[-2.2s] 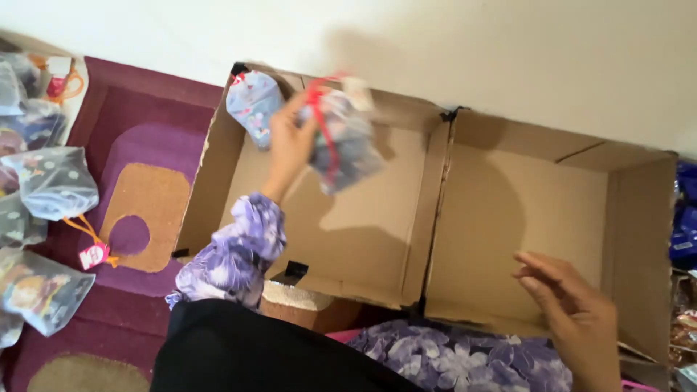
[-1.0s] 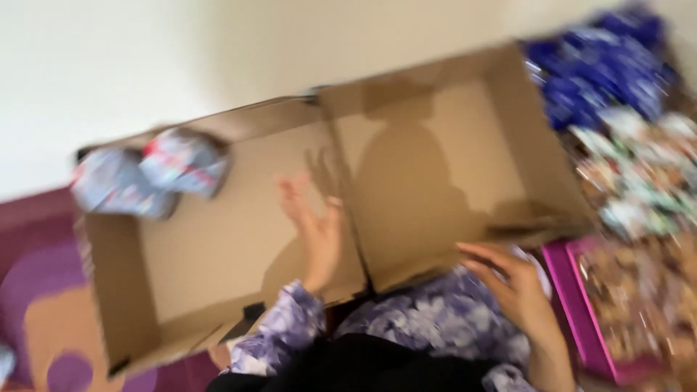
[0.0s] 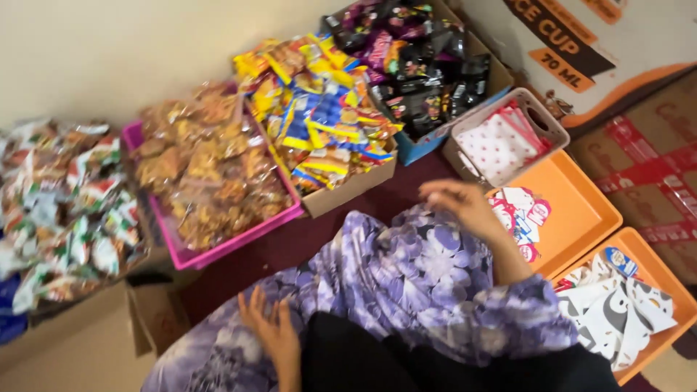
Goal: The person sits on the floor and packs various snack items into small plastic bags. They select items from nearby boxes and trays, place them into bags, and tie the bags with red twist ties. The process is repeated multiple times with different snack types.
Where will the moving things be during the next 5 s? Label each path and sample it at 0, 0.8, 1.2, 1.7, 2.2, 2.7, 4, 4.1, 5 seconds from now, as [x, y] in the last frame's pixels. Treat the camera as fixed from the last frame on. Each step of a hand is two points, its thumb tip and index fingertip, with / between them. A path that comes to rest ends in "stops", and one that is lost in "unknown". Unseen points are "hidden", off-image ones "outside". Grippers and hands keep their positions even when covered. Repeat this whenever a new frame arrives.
white heart-print drawstring pouch: [492, 147] [487, 152] [485, 151] [494, 142] [451, 143] [331, 221] [372, 194] [381, 185] [448, 143]
left hand: [281, 303]/[258, 291] [287, 288]/[258, 279] [291, 284]/[259, 273] [291, 286]/[274, 274] [308, 285]/[303, 269] [341, 258]/[337, 253] [389, 233]/[394, 222] [391, 223]/[399, 210] [404, 186]/[417, 150]
right hand: [430, 197]/[422, 192] [525, 142]/[520, 131] [524, 139]/[521, 138] [533, 127]/[528, 129] [466, 167]/[478, 162] [354, 258]/[353, 254] [367, 230]/[365, 236] [373, 223]/[374, 227] [419, 105]/[415, 81]

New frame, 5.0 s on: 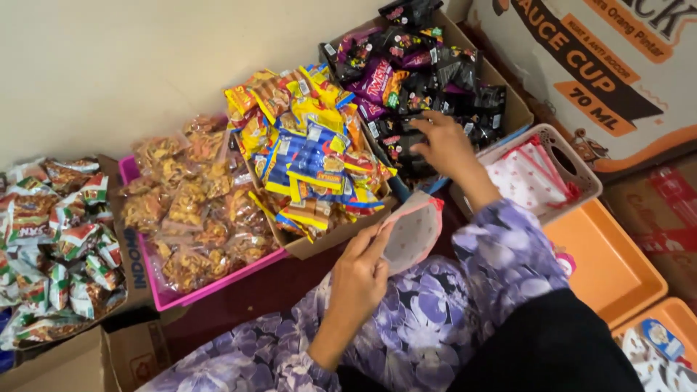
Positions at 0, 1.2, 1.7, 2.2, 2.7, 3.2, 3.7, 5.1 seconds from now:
white heart-print drawstring pouch: [412, 233] [348, 280] [250, 304] [228, 316] [243, 328] [284, 300] [285, 309] [331, 258]
black and purple snack packet: [405, 150] [401, 282] [323, 315] [317, 334] [321, 324] [305, 289] [298, 301] hidden
left hand: [375, 258]/[390, 220] [329, 311]/[331, 274] [281, 352]/[283, 319] [292, 352]/[297, 327] [294, 363]/[298, 326] [298, 370]/[310, 333] [308, 337]/[314, 325] [309, 272]/[327, 245]
right hand: [414, 148]/[411, 121] [413, 299]/[417, 269] [344, 328]/[320, 313] [309, 348]/[299, 343] [314, 349]/[303, 341] [329, 302]/[325, 291] [329, 319]/[326, 305] [291, 159]/[316, 122]

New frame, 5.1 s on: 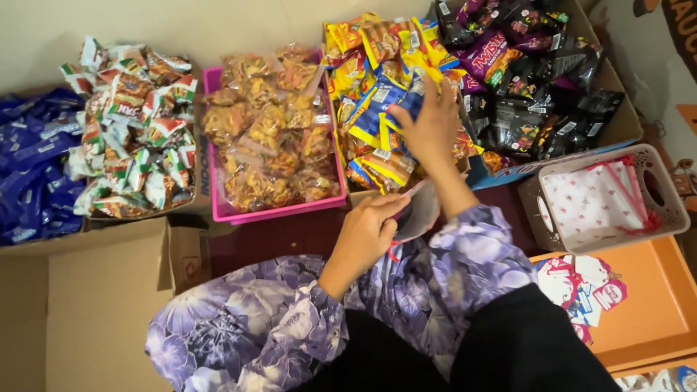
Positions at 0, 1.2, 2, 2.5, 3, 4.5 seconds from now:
white heart-print drawstring pouch: [414, 213] [355, 249] [322, 266] [331, 258] stops
blue and yellow snack packet: [381, 111] [358, 285] [373, 296] [355, 271] [344, 259] hidden
left hand: [389, 221]/[413, 199] [333, 283]/[339, 255] [358, 305]/[363, 308] [348, 295]/[351, 272] [351, 304]/[367, 289] [315, 285]/[327, 253]
right hand: [390, 108]/[427, 76] [366, 297]/[357, 276] [370, 301]/[370, 285] [356, 286]/[352, 273] [338, 288]/[340, 272] [337, 285]/[327, 261]

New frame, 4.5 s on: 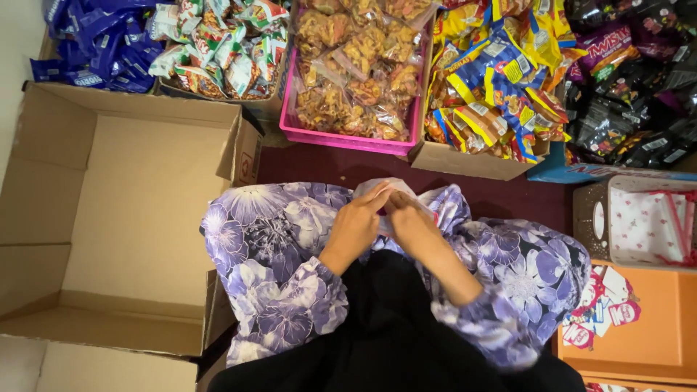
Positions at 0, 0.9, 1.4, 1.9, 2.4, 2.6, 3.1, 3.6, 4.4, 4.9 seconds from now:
white heart-print drawstring pouch: [390, 198] [318, 170] [288, 152] [286, 143] [289, 157] [290, 155] [283, 150] [334, 173] [383, 209] [382, 190]
black and purple snack packet: hidden [321, 174] [288, 159] hidden hidden hidden [283, 157] hidden hidden hidden
blue and yellow snack packet: hidden [310, 164] [283, 143] hidden hidden hidden [279, 142] hidden hidden hidden
white and green snack packet: hidden hidden hidden hidden hidden [193, 41] [209, 36] [303, 157] [385, 199] [384, 191]
left hand: [373, 216]/[394, 189] [297, 193]/[299, 155] [278, 177]/[273, 139] [275, 172]/[279, 147] [253, 138]/[264, 129] [198, 61]/[192, 42] [221, 45]/[209, 27] [295, 176]/[293, 156] [370, 210]/[380, 189] [364, 199]/[373, 173]
right hand: [385, 225]/[380, 201] [335, 137]/[316, 125] [241, 34]/[219, 22] [235, 50]/[208, 28] [279, 136]/[275, 133] [279, 132]/[276, 131] [276, 132]/[272, 131] [325, 158]/[317, 153] [392, 204]/[399, 184] [389, 204]/[390, 196]

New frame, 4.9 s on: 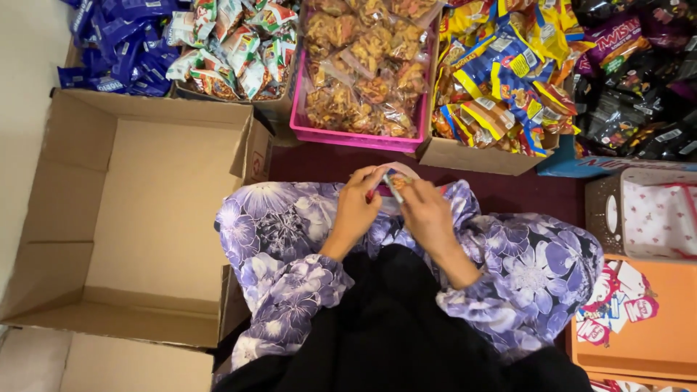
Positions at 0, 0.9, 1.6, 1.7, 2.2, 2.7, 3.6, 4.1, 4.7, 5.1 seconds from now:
white heart-print drawstring pouch: [394, 185] [386, 186] [384, 191] [382, 188] [344, 173] [174, 107] [187, 130] [199, 139] [393, 199] [423, 207]
white and green snack packet: [396, 186] [386, 196] [390, 196] [388, 194] [342, 167] [169, 102] [183, 121] hidden hidden hidden
dark blue wrapped wafer bar: hidden hidden hidden hidden hidden hidden [120, 68] [137, 104] [404, 187] [450, 193]
left hand: [377, 195]/[386, 169] [380, 204]/[391, 173] [381, 212]/[391, 176] [379, 213]/[389, 178] [272, 180]/[276, 151] [127, 102]/[122, 84] [128, 88]/[111, 77] [146, 140]/[120, 107] [387, 199]/[388, 165] [406, 192]/[419, 182]
right hand: [402, 200]/[402, 192] [394, 194]/[392, 186] [405, 206]/[402, 191] [403, 204]/[401, 192] [357, 159]/[352, 150] [194, 94]/[184, 78] [194, 116]/[189, 108] [218, 118]/[209, 110] [393, 198]/[394, 171] [446, 204]/[450, 193]

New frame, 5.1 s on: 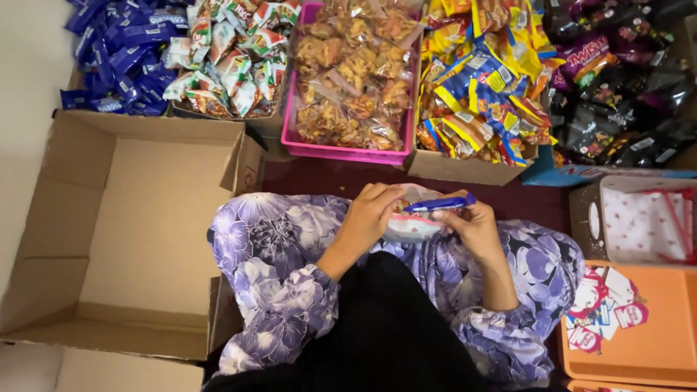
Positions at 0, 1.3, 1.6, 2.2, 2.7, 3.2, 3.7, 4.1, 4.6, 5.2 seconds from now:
white heart-print drawstring pouch: [412, 218] [403, 216] [398, 212] [407, 209] [404, 203] [406, 197] [410, 196] [417, 202] [434, 210] [437, 211]
dark blue wrapped wafer bar: [438, 204] [392, 212] [395, 211] [401, 208] hidden hidden hidden hidden hidden hidden
left hand: [394, 203]/[407, 193] [382, 219]/[396, 185] [382, 217]/[398, 193] [374, 220]/[381, 211] [351, 199]/[355, 197] [331, 183]/[331, 186] [446, 218]/[449, 195] [432, 222]/[434, 222] [432, 227]/[438, 223] [432, 219]/[433, 218]
right hand: [434, 214]/[437, 204] [400, 191]/[401, 193] [393, 216]/[396, 213] [435, 204]/[432, 195] [479, 198]/[471, 194] [510, 196]/[505, 192] [470, 218]/[467, 211] [608, 258]/[615, 252] [632, 321]/[633, 315] [624, 296]/[618, 287]

